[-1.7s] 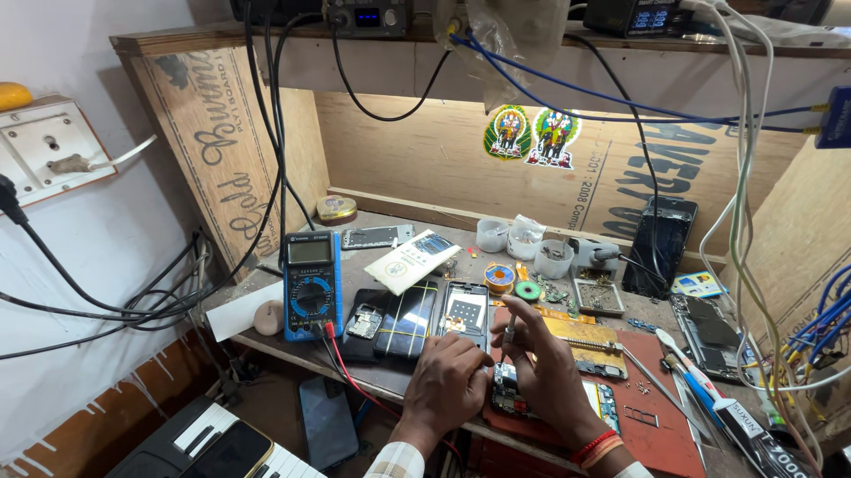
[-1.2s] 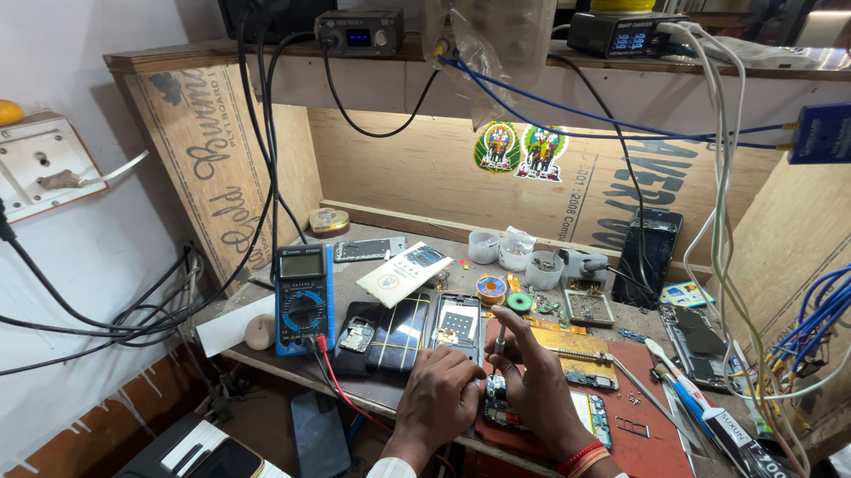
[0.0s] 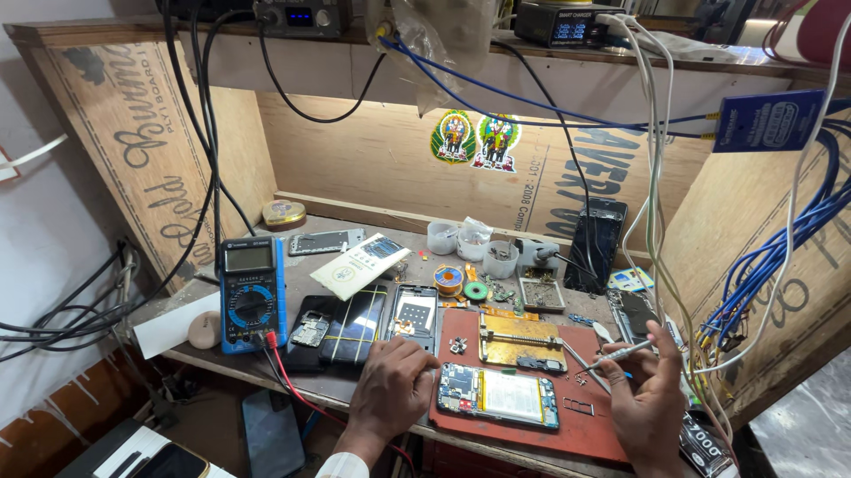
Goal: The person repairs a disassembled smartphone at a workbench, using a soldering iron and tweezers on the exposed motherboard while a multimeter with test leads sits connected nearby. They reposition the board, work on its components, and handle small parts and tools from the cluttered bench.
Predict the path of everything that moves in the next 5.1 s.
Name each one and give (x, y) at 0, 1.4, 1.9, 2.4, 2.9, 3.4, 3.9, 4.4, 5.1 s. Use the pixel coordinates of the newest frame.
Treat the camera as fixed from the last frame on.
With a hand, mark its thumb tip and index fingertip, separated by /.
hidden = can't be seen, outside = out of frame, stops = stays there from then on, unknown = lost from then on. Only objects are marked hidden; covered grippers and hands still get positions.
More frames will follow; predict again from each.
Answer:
silver precision screwdriver: (614, 355) (576, 342) (507, 335) (509, 337) (516, 340) stops
left hand: (427, 370)/(430, 370) (439, 372)/(434, 373) (438, 372)/(435, 374) (438, 373)/(435, 375) (439, 373)/(433, 375) (438, 373)/(433, 374) (439, 370)/(436, 373) (462, 418)/(476, 373) (459, 414)/(471, 372)
right hand: (607, 364)/(650, 323) (567, 351)/(609, 307) (500, 342)/(532, 301) (502, 343)/(535, 302) (508, 343)/(541, 304) stops

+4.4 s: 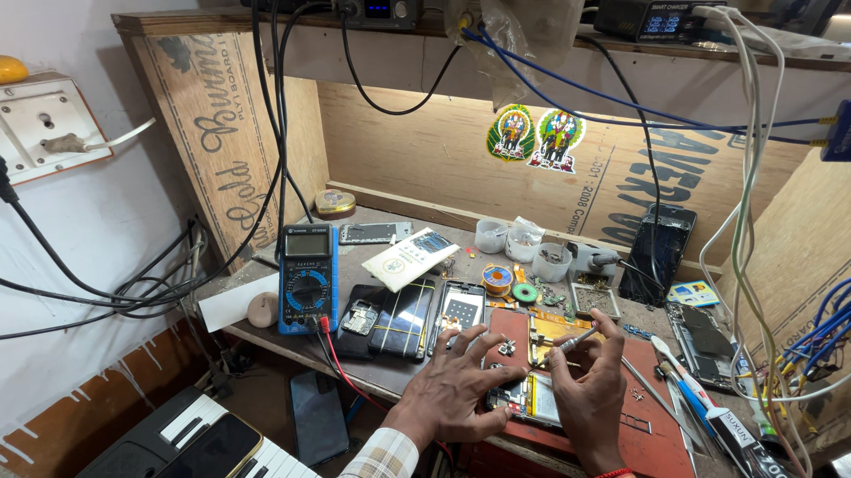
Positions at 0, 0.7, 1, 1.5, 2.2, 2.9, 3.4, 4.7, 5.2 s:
silver precision screwdriver: (565, 347) (565, 347) (564, 348) (557, 347) (537, 339) stops
left hand: (505, 419)/(521, 375) (503, 414)/(516, 374) (503, 414)/(517, 375) (500, 414)/(513, 376) (494, 400)/(498, 341) (495, 393)/(495, 340) stops
right hand: (556, 349)/(594, 313) (554, 350)/(592, 314) (554, 350)/(592, 315) (549, 352)/(584, 308) (533, 344)/(539, 295) (537, 345)/(544, 298) (533, 340)/(535, 296) (528, 352)/(545, 300) (532, 353)/(547, 299)

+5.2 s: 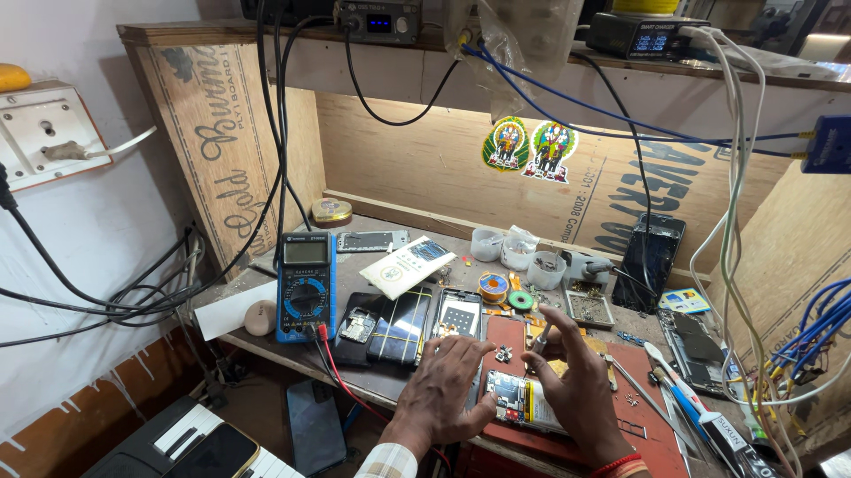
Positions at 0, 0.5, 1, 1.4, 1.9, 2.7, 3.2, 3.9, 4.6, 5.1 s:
silver precision screwdriver: (537, 348) (538, 349) (535, 347) (532, 347) (531, 355) (655, 381) (656, 380) (570, 377) (566, 397) (569, 400)
left hand: (490, 399)/(488, 343) (491, 399)/(487, 344) (491, 398)/(487, 344) (488, 398)/(489, 345) (484, 396)/(486, 346) (481, 397)/(483, 345) (482, 395)/(482, 346) (490, 411)/(489, 349) (500, 417)/(490, 352) (502, 419)/(491, 352)
right hand: (529, 359)/(543, 306) (527, 356)/(540, 306) (527, 356)/(539, 304) (524, 358)/(535, 305) (528, 358)/(539, 312) (654, 386)/(695, 346) (652, 386)/(689, 348) (568, 383)/(600, 344) (565, 399)/(591, 357) (569, 400)/(594, 359)

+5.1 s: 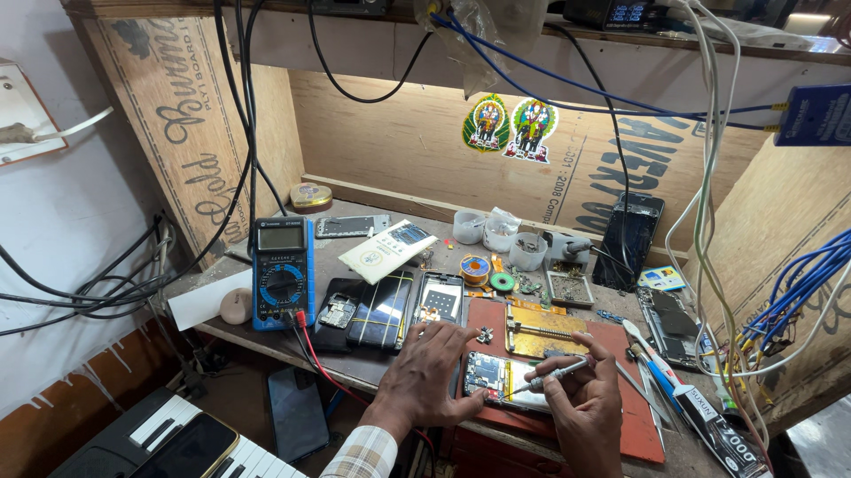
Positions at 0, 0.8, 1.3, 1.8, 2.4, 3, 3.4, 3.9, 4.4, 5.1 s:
silver precision screwdriver: (549, 377) (539, 371) (541, 372) (524, 370) (516, 369) (513, 366) (519, 364) stops
right hand: (549, 377)/(574, 336) (536, 374)/(557, 324) (537, 373)/(559, 324) (525, 375)/(534, 326) (517, 372)/(521, 316) (509, 374)/(525, 328) (514, 374)/(529, 326) (511, 376)/(533, 331) stops

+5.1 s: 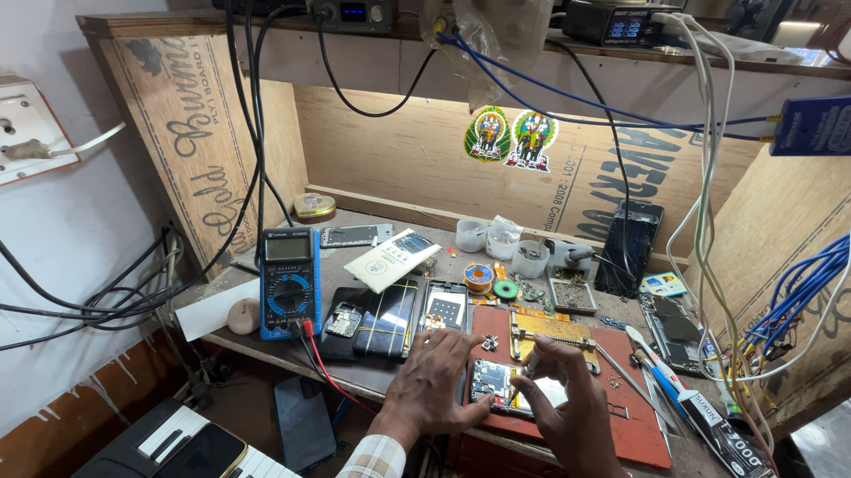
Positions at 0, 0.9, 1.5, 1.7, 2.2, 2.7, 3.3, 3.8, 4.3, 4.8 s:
silver precision screwdriver: (525, 372) (523, 373) (520, 373) (522, 372) (519, 373) (661, 359) (658, 365) (649, 365) (659, 365) (661, 367)
right hand: (517, 382)/(535, 340) (516, 383)/(534, 337) (516, 384)/(530, 338) (516, 384)/(533, 338) (513, 389)/(527, 341) (654, 366)/(706, 341) (647, 370)/(696, 340) (636, 368)/(685, 338) (645, 369)/(695, 336) (656, 370)/(703, 340)

